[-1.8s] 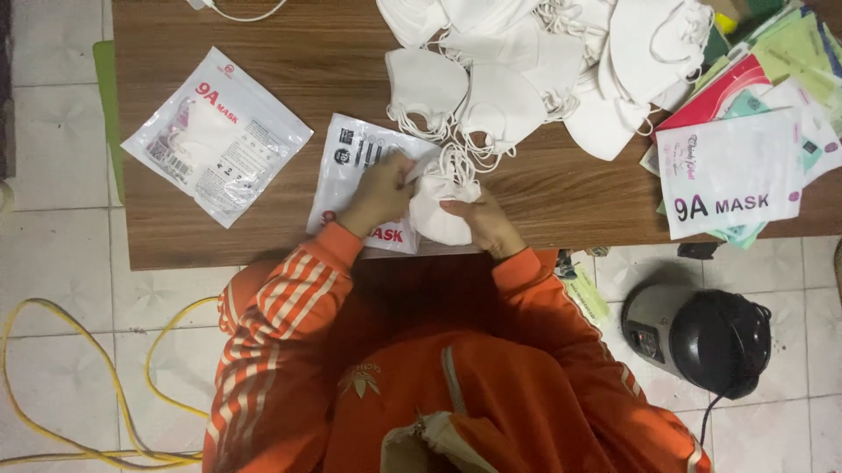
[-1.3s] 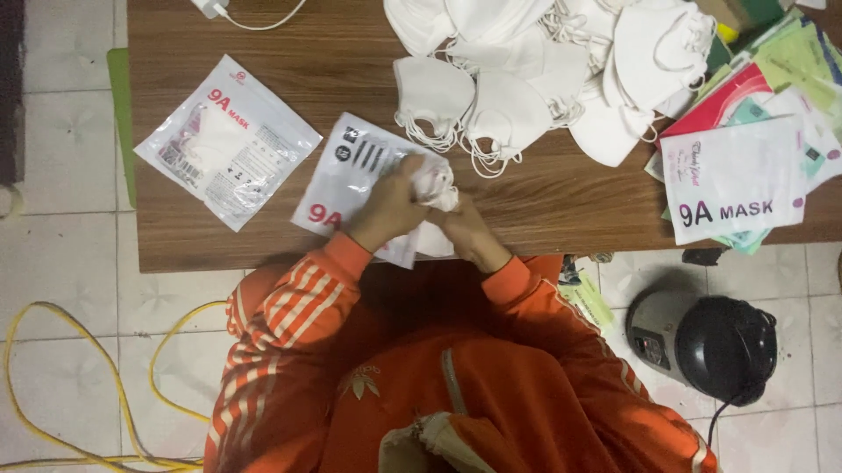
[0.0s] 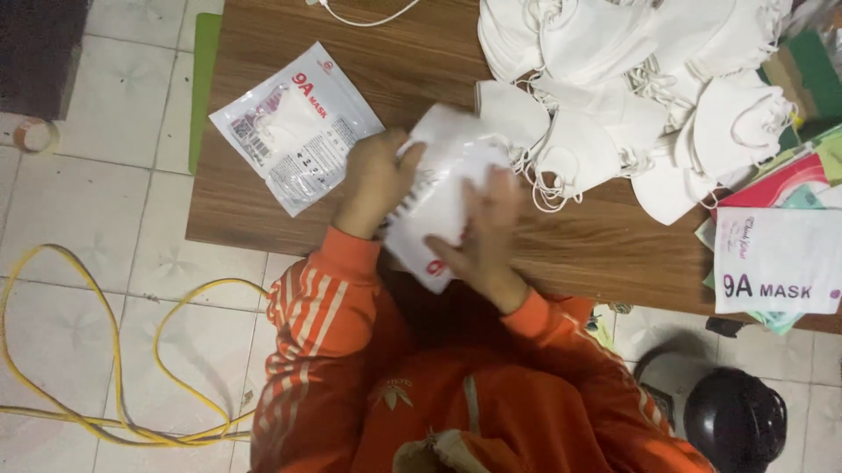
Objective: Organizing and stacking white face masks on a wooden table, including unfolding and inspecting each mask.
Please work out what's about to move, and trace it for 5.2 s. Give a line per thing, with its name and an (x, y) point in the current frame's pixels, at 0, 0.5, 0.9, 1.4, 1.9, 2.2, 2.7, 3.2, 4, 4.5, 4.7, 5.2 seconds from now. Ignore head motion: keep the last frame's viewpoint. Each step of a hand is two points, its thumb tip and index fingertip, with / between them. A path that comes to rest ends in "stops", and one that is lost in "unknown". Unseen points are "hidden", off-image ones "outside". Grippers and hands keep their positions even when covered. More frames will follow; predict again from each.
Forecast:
white 9A mask pouch with red lettering and black icons: (441, 194) (379, 148) (376, 90) (388, 97) (413, 121) stops
9A mask pouch with barcode: (297, 127) (267, 102) (266, 70) (264, 76) (299, 99) stops
small stack of white face masks: (513, 116) (513, 116) (513, 116) (513, 116) (510, 173) (567, 240) (636, 243) stops
aligned bunch of white face masks: hidden hidden hidden hidden hidden hidden hidden hidden (490, 184) (487, 188) (489, 184) (506, 238)
left hand: (418, 142)/(400, 140) (297, 100)/(291, 91) (303, 105)/(294, 92) (348, 122)/(342, 112) (419, 146)/(413, 139) (452, 172)/(444, 162) (489, 166)/(491, 163) (495, 188)/(495, 185) (472, 172)/(480, 175) (470, 172)/(478, 166) (479, 178)/(487, 171) (504, 213)/(512, 210)
right hand: (425, 228)/(465, 173) (317, 208)/(313, 158) (338, 153)/(327, 90) (356, 162)/(351, 119) (432, 222)/(459, 164) (469, 281)/(492, 225) (546, 222)/(553, 196) (525, 230)/(537, 208) (529, 213)/(535, 193) (521, 217)/(525, 208) (528, 221)/(532, 216) (523, 225)/(531, 216)

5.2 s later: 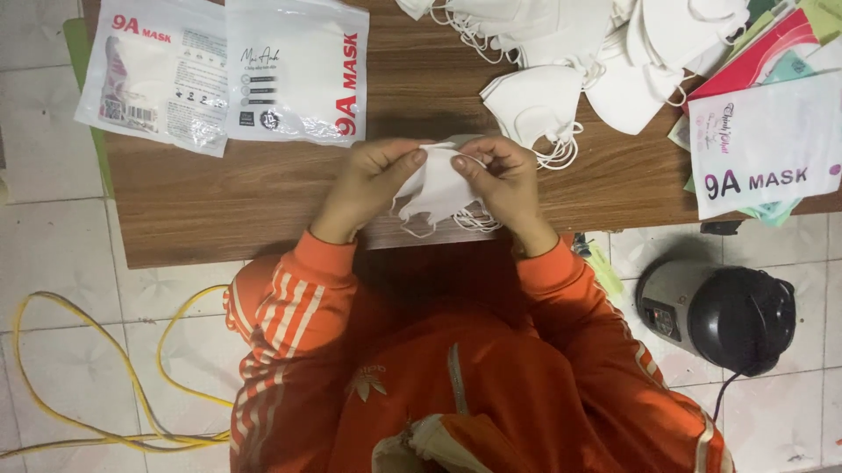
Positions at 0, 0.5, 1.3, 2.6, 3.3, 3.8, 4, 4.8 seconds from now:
aligned bunch of white face masks: (434, 181) (431, 185) (403, 136) (406, 143) (408, 143) (413, 144) (419, 173) (433, 190)
left hand: (420, 154)/(431, 148) (423, 160)/(432, 154) (388, 123)/(397, 115) (395, 132)/(406, 126) (397, 132)/(406, 125) (402, 135)/(413, 131) (411, 147)/(423, 143) (428, 158)/(434, 149)
right hand: (454, 162)/(461, 150) (450, 159)/(456, 147) (445, 167)/(450, 132) (463, 167)/(464, 159) (460, 164)/(460, 149) (448, 179)/(458, 140) (442, 173)/(448, 150) (439, 160)/(448, 144)

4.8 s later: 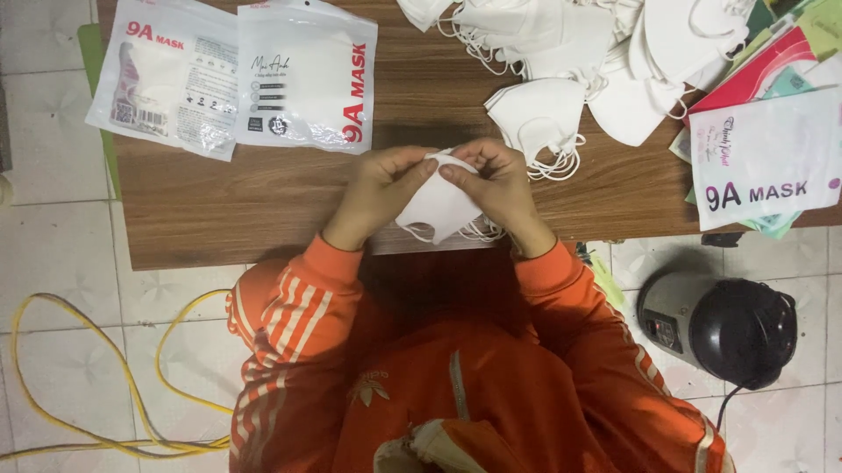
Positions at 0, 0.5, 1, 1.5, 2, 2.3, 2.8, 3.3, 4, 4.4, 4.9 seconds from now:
aligned bunch of white face masks: (437, 197) (415, 156) (412, 158) (433, 191) (433, 191) (407, 146) (408, 149) (432, 187) (417, 160) (410, 149) (419, 164)
left hand: (433, 166)/(439, 157) (397, 134)/(404, 125) (398, 136)/(404, 129) (423, 162)/(432, 153) (425, 164)/(433, 153) (397, 137)/(403, 125) (394, 134)/(397, 124) (423, 158)/(429, 147) (403, 144)/(405, 126) (389, 130)/(393, 115) (406, 144)/(410, 127)
right hand: (443, 169)/(452, 154) (455, 176)/(461, 132) (459, 178)/(468, 156) (453, 178)/(459, 165) (447, 167)/(452, 156) (462, 170)/(466, 134) (459, 171)/(463, 153) (455, 180)/(462, 166) (471, 163)/(475, 152) (470, 184)/(483, 157) (475, 174)/(484, 157)

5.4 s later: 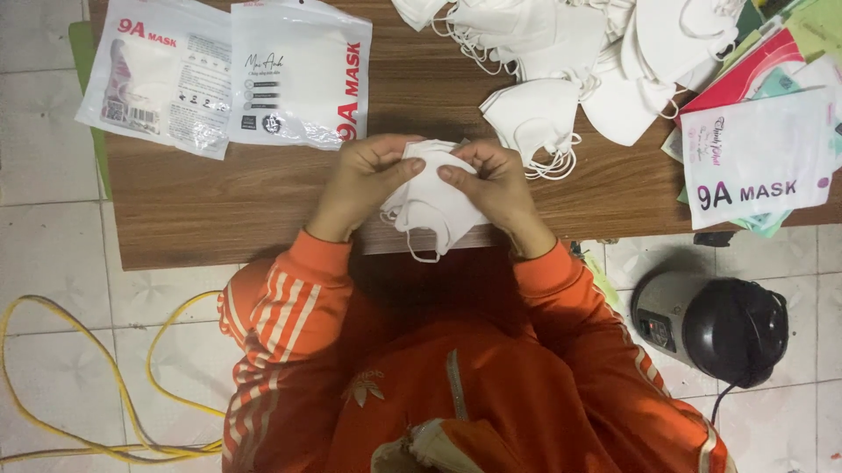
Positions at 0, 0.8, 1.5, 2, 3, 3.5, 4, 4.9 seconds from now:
aligned bunch of white face masks: (430, 193) (406, 153) (428, 192) (432, 198) (425, 172) (419, 170) (435, 190) (424, 175)
small stack of white face masks: (530, 114) (530, 114) (530, 114) (530, 114) (510, 144) (521, 143) stops
left hand: (422, 164)/(424, 142) (387, 130)/(389, 114) (418, 166)/(422, 142) (424, 175)/(427, 150) (413, 152)/(412, 133) (414, 151)/(415, 130) (427, 166)/(428, 144) (414, 154)/(415, 133)
right hand: (438, 171)/(447, 158) (472, 185)/(478, 171) (448, 183)/(452, 173) (442, 177)/(445, 169) (518, 127)/(522, 121) (488, 151)/(498, 139) (447, 166)/(456, 157) (516, 149)/(528, 119)

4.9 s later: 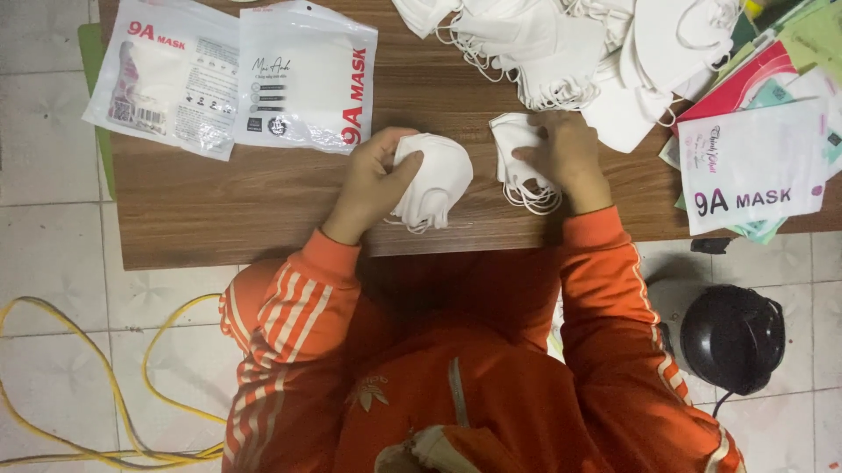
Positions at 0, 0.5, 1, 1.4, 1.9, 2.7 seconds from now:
aligned bunch of white face masks: (430, 177) (427, 173) (444, 193) (441, 184) (443, 186) (446, 196)
left hand: (420, 156)/(422, 136) (420, 154)/(423, 134) (437, 164)/(437, 143) (430, 160)/(430, 140) (431, 162)/(432, 142) (431, 171)/(434, 146)
right hand: (518, 155)/(531, 126) (522, 161)/(536, 151) (458, 180)/(469, 174) (505, 147)/(514, 128) (516, 157)/(534, 124) (464, 181)/(469, 173)

